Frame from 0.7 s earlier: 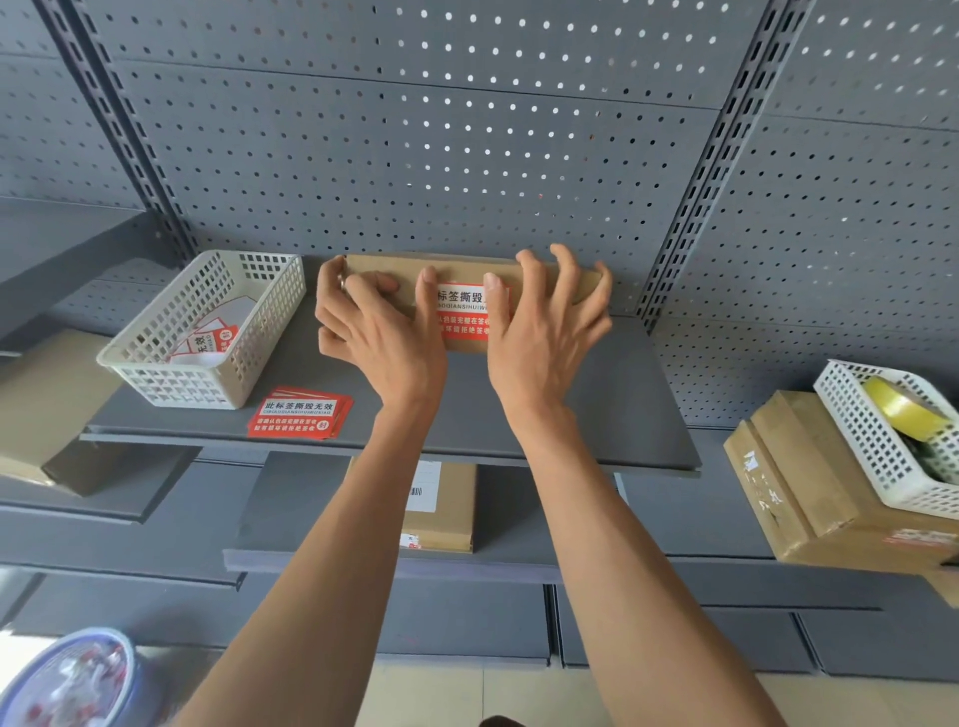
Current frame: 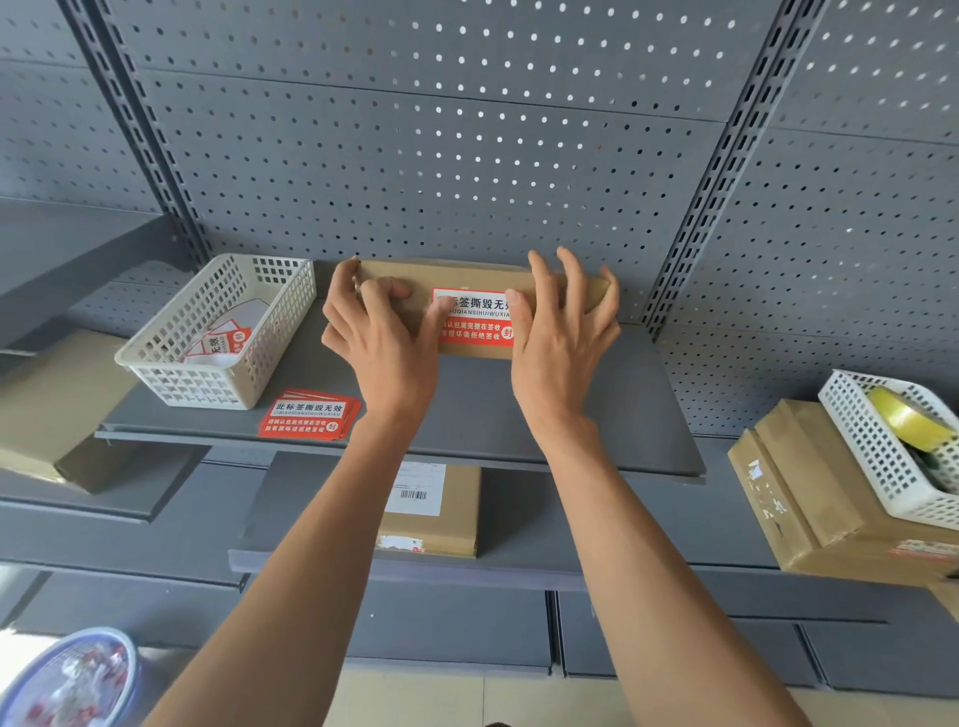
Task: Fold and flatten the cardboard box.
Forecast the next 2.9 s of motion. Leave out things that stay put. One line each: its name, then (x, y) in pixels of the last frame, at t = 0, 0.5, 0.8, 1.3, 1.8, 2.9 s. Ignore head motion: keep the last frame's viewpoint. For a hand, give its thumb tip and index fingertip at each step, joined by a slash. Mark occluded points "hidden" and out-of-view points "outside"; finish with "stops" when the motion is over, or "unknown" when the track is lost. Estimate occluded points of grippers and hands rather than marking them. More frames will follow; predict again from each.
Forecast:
brown cardboard box with red and white label: (474, 307) (475, 308) (475, 307) (475, 305) (472, 312) (479, 349)
left hand: (446, 296)/(405, 301) (451, 340)/(402, 299) (482, 353)/(408, 300) (447, 332)/(404, 289) (402, 353)/(404, 302) (414, 392)/(396, 368)
right hand: (520, 284)/(541, 263) (506, 332)/(533, 265) (490, 338)/(530, 263) (498, 327)/(535, 255) (544, 343)/(529, 276) (565, 402)/(544, 357)

